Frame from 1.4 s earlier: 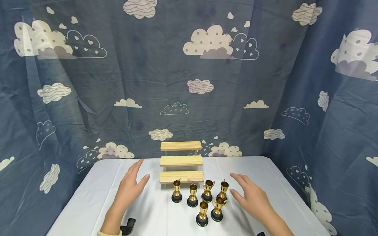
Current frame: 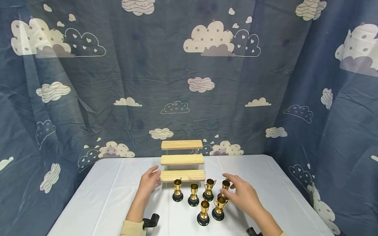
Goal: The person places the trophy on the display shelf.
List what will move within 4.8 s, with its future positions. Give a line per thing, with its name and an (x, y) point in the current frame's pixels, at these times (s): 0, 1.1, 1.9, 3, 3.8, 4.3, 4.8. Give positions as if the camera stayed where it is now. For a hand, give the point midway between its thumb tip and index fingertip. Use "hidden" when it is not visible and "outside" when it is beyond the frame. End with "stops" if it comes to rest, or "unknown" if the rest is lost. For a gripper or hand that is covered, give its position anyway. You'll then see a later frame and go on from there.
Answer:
small gold trophy with black base: (224, 189) (224, 189) (227, 190) (227, 191) (228, 187) (230, 183) (231, 179)
left hand: (165, 167) (167, 175) stops
right hand: (226, 181) (227, 182) (229, 184) (231, 183) (232, 179) (234, 175) (235, 171)

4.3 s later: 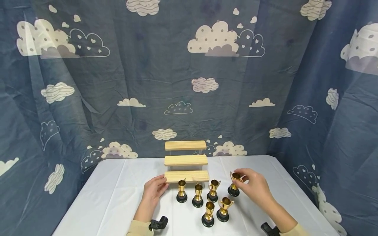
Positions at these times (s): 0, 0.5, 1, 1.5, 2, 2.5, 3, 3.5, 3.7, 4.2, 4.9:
small gold trophy with black base: (234, 184) (236, 180) (235, 175) (228, 169) (221, 163) (215, 159) (207, 154) (201, 150) (199, 148) (196, 145) (190, 140)
right hand: (238, 176) (240, 172) (238, 167) (231, 161) (224, 155) (219, 152) (210, 146) (204, 143) (202, 140) (198, 137) (193, 132)

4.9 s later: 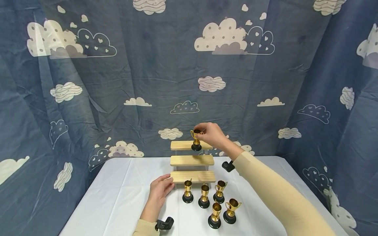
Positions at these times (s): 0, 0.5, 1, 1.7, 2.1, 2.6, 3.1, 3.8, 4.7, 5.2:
right hand: (200, 132) (197, 130) (195, 129) (195, 129) (195, 128) (195, 129) (195, 129) (198, 126) (214, 137) (217, 153)

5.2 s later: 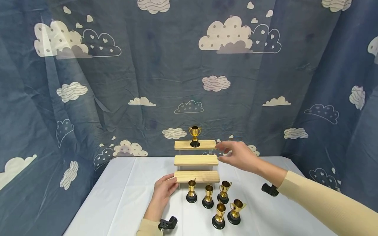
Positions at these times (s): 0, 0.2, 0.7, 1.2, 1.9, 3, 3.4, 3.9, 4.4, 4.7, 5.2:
small gold trophy with black base: (224, 192) (224, 192) (224, 192) (224, 192) (223, 192) (225, 190) (225, 188) (223, 185) (222, 183) (220, 181) (218, 177)
right hand: (222, 153) (223, 159) (224, 173) (225, 182) (227, 186) (230, 184) (229, 182) (228, 178) (226, 175) (224, 173) (222, 169)

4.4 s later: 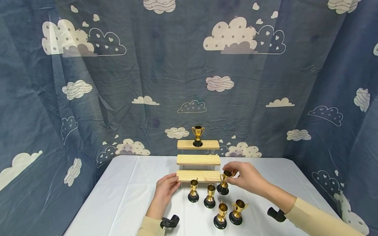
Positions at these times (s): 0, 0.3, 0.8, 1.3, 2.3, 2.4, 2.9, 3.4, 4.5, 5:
small gold trophy with black base: (224, 183) (222, 181) (221, 177) (219, 172) (212, 165) (211, 164) (204, 158) (200, 156) (191, 153) (189, 152)
right hand: (229, 175) (227, 173) (225, 169) (223, 164) (216, 157) (215, 155) (208, 150) (204, 148) (195, 145) (191, 145)

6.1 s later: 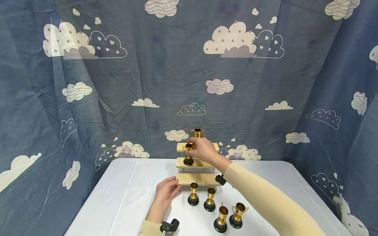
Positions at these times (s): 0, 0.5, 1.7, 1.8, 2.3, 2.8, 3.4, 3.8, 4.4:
right hand: (192, 147) (194, 147) (215, 152) (217, 153) (228, 162) (240, 166) (248, 178) (247, 188) (243, 200)

